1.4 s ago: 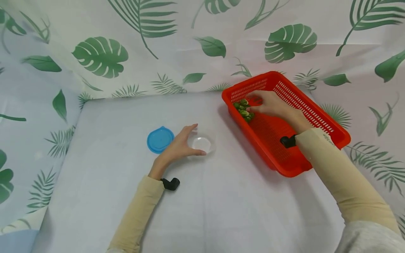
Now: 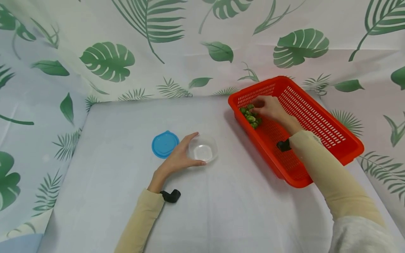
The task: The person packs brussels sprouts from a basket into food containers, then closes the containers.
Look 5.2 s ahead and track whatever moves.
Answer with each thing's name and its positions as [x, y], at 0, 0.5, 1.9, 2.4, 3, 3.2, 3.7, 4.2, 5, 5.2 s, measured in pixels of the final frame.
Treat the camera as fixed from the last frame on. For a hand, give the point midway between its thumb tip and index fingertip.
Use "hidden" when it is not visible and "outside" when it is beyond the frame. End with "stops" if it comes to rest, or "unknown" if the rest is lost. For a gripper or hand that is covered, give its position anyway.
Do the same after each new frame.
green brussels sprout: [251, 108] [253, 107] [254, 110] [250, 112] [246, 116] [241, 118] [230, 123] [221, 130] [210, 139] [206, 142]
right hand: [257, 108] [259, 106] [261, 110] [258, 113] [252, 116] [247, 119] [236, 124] [227, 131] [216, 141] [212, 144]

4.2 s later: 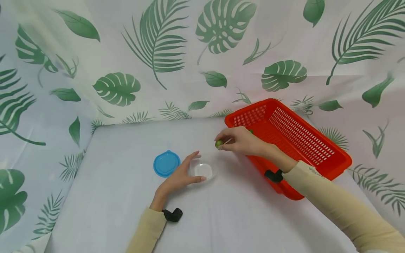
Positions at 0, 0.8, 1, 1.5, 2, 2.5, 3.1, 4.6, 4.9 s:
green brussels sprout: [219, 144] [209, 154] [205, 157] [200, 161] [197, 165] stops
right hand: [224, 146] [215, 155] [211, 158] [205, 162] [202, 165] [201, 165] [200, 166] [211, 161] [216, 154]

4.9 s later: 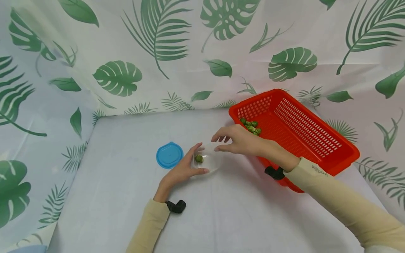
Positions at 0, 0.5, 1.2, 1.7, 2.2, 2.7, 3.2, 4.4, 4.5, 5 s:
right hand: [221, 147] [231, 138] [245, 126] [252, 122] [256, 125] [255, 127] [255, 128] [258, 127] stops

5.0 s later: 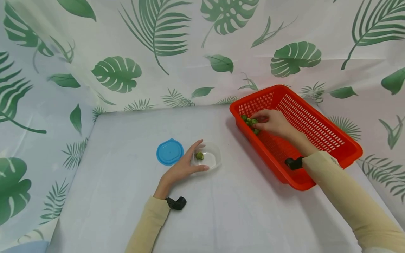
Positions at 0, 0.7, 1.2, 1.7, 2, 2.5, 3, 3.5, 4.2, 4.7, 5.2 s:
green brussels sprout: [254, 122] [250, 119] [249, 119] [242, 120] [236, 123] [223, 130] [216, 138] [209, 146] [205, 150] [204, 152] [206, 154]
right hand: [259, 123] [255, 120] [255, 119] [247, 120] [241, 123] [230, 132] [222, 139] [216, 148] [210, 152] stops

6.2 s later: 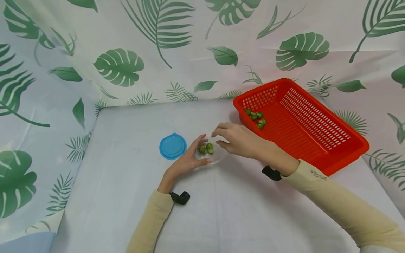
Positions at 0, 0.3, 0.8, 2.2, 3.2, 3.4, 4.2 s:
right hand: [222, 142] [227, 139] [241, 129] [263, 122] stops

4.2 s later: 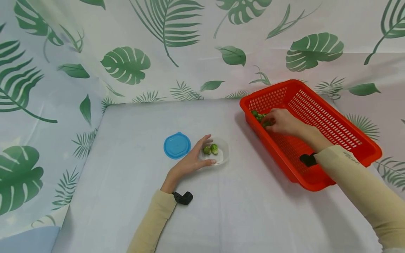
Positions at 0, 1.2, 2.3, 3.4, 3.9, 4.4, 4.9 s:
green brussels sprout: [265, 122] [265, 119] [259, 116] [242, 129] [235, 129] [229, 134] [221, 143]
right hand: [270, 126] [271, 121] [265, 117] [249, 129] [241, 131] [235, 136] [227, 145]

